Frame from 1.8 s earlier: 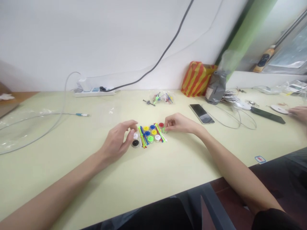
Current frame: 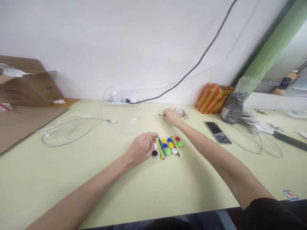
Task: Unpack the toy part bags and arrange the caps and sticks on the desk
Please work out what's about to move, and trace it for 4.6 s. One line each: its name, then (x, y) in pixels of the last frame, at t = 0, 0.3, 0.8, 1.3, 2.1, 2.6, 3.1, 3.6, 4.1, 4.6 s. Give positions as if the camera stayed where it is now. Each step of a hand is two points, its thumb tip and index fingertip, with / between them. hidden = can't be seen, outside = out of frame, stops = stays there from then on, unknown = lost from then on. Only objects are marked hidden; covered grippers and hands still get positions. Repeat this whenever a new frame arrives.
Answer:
black plastic stick: (163, 115) (159, 121) (163, 137) (164, 139) (167, 141) (169, 143) (174, 134) (178, 140) (183, 150) (182, 149)
black round cap: (165, 121) (164, 123) (165, 138) (162, 141) (163, 142) (164, 146) hidden hidden hidden (154, 139)
left hand: (152, 141)/(158, 139) (155, 139)/(157, 137) (161, 145)/(162, 142) (163, 145)/(162, 139) (162, 144)/(162, 142) (165, 147)/(164, 145) (158, 142)/(158, 145) (159, 143)/(160, 146) (155, 138)/(156, 142) (155, 139)/(159, 136)
right hand: (164, 117)/(165, 116) (158, 124)/(160, 122) (161, 141)/(162, 140) (160, 144)/(160, 134) (162, 142)/(165, 143) (165, 143)/(167, 144) (170, 133)/(171, 133) (177, 140)/(175, 140) (172, 140)/(174, 141) (177, 137)/(176, 138)

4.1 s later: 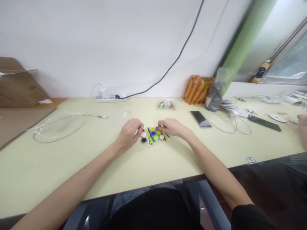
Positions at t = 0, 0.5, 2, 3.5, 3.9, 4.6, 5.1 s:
black round cap: hidden (140, 127) (139, 125) (104, 148) (160, 132) (173, 136) (171, 135)
left hand: (141, 127)/(143, 131) (142, 128)/(145, 125) (141, 127)/(144, 122) (92, 114)/(93, 110) (111, 115)/(112, 111) (113, 116)/(113, 110) (116, 118)/(118, 115)
right hand: (159, 128)/(161, 129) (163, 126)/(163, 127) (166, 124)/(157, 120) (109, 146)/(106, 150) (161, 137)/(163, 136) (176, 140)/(181, 139) (173, 139)/(177, 139)

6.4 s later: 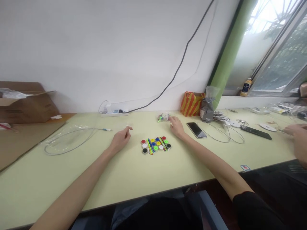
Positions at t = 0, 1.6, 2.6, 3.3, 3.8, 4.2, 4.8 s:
clear plastic bag: (164, 118) (166, 127) (159, 103) (124, 126) (125, 123) (121, 126) (126, 126)
left hand: (129, 133)/(132, 130) (132, 135)/(132, 130) (134, 131)/(135, 125) (124, 130)/(130, 119) (126, 130)/(126, 120) (122, 126)/(116, 120) (125, 128)/(111, 116)
right hand: (173, 126)/(168, 118) (170, 122)/(168, 124) (162, 93)/(159, 91) (139, 126)/(140, 122) (144, 131)/(143, 124) (175, 125)/(174, 118) (168, 129)/(165, 130)

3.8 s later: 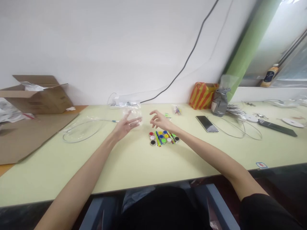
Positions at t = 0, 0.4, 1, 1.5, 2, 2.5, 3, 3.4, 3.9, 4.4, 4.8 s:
white round cap: (169, 124) (169, 124) (169, 124) (168, 124) (169, 125) (170, 124) (173, 124) (156, 134) (158, 137) (152, 136) (157, 136)
white plastic stick: (169, 124) (169, 124) (169, 124) (169, 123) (168, 125) (169, 124) (169, 124) (158, 131) (162, 142) (164, 132) (165, 132)
left hand: (133, 122)/(133, 112) (130, 118)/(123, 112) (132, 120)/(119, 108) (140, 127)/(140, 126) (140, 130)/(140, 124) (141, 130)/(140, 126) (146, 127)/(150, 120) (158, 136)/(155, 137) (159, 139)/(158, 140) (154, 135)/(151, 140) (159, 139)/(156, 138)
right hand: (151, 123)/(150, 116) (183, 117)/(182, 110) (176, 122)/(172, 123) (171, 123)/(167, 123) (170, 125)/(169, 125) (169, 124)/(169, 124) (167, 124)/(166, 123) (156, 135)/(159, 136) (159, 134)/(161, 136) (163, 131)/(164, 133) (159, 132)/(161, 134)

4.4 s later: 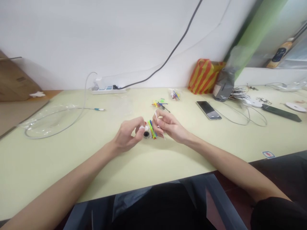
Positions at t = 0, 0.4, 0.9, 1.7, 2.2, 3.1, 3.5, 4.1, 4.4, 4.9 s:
white round cap: (142, 128) (149, 127) (162, 121) (175, 115) (174, 118) stops
white plastic stick: (159, 123) (160, 123) (174, 103) hidden hidden (187, 121) (183, 123) (183, 124) (182, 123) (182, 126)
left hand: (145, 127)/(142, 133) (152, 132)/(148, 130) (144, 121)/(145, 110) (138, 122)/(148, 117) (138, 123)/(148, 119) (139, 123)/(148, 114) (140, 123)/(149, 117) (141, 124)/(150, 119) (142, 124)/(150, 118) (142, 124)/(150, 116)
right hand: (156, 121)/(159, 124) (152, 123)/(154, 125) (164, 109)/(165, 110) (175, 118)/(175, 118) (180, 110)/(181, 113) (184, 120)/(186, 122) (184, 121)/(183, 122) stops

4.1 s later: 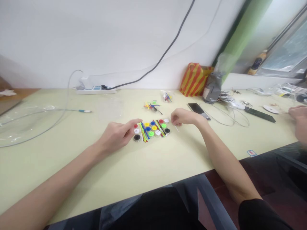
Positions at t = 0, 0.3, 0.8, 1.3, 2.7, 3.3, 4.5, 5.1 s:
blue round cap: (152, 107) (152, 107) (152, 107) (152, 107) (137, 122) (137, 123) (141, 132) (141, 133)
blue plastic stick: (154, 106) (154, 106) (154, 106) (154, 106) (133, 120) (132, 119) (139, 127) (173, 115)
left hand: (132, 127)/(141, 122) (133, 127)/(141, 121) (132, 127)/(141, 119) (132, 128)/(142, 120) (141, 131)/(139, 127) (138, 128)/(139, 124) (143, 137)/(143, 137) (142, 135)/(143, 133)
right hand: (176, 125)/(175, 125) (175, 125)/(173, 124) (176, 124)/(175, 123) (161, 112)/(157, 110) (147, 130)/(141, 136) (141, 135)/(139, 130) (143, 134)/(147, 136) (175, 117)/(175, 116)

